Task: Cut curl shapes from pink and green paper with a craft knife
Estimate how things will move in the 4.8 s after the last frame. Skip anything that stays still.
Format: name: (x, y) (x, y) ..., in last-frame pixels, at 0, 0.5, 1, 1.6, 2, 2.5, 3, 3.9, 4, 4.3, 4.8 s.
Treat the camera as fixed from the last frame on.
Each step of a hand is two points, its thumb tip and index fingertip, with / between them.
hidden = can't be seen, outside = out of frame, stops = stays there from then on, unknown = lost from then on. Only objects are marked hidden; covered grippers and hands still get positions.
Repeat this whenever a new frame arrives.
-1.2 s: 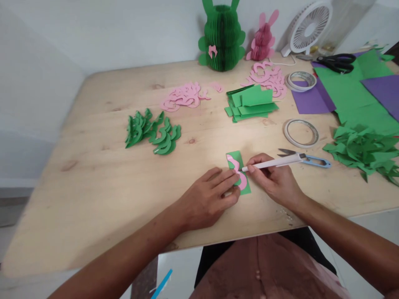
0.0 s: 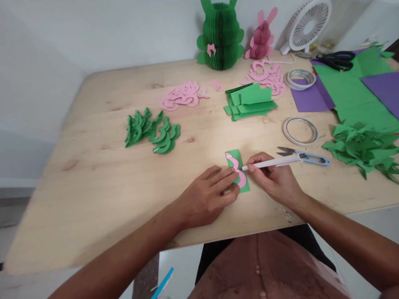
white pen-style craft knife: (272, 162) (275, 164) (277, 166) (278, 167) (278, 167) (279, 168) (280, 168) (282, 171) (282, 172) stops
right hand: (249, 167)/(248, 170) (251, 168)/(250, 172) (253, 170)/(252, 173) (254, 170)/(253, 174) (254, 171)/(254, 174) (255, 172)/(253, 175) (255, 172)/(254, 176) (257, 174)/(255, 178) stops

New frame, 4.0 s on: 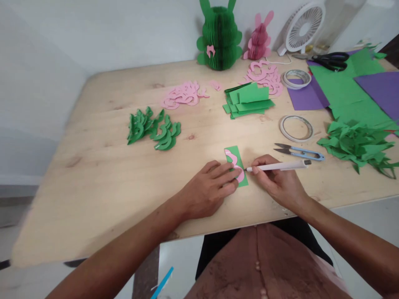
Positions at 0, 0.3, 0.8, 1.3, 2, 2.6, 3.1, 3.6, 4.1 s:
white pen-style craft knife: (277, 165) (279, 167) (279, 168) (280, 170) (281, 172) stops

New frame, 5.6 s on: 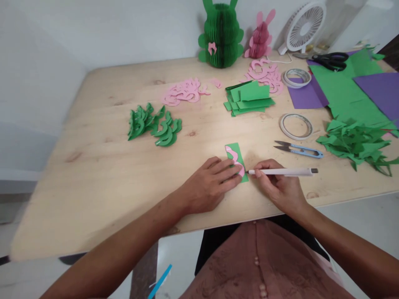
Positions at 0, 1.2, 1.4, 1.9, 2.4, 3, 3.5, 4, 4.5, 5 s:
white pen-style craft knife: (282, 172) (288, 175) (283, 185) (269, 197) stops
left hand: (225, 186)/(243, 178) (224, 186)/(243, 179) (224, 186)/(243, 178) (223, 187)/(242, 179) (223, 185)/(239, 179) (218, 183)/(241, 179) stops
right hand: (257, 172)/(255, 173) (259, 173)/(255, 170) (257, 178)/(249, 169) (251, 181)/(239, 169) (251, 181)/(240, 172) (251, 182)/(239, 172) (251, 182)/(238, 173) (251, 182)/(239, 173) (251, 183)/(241, 176) (250, 183)/(241, 176)

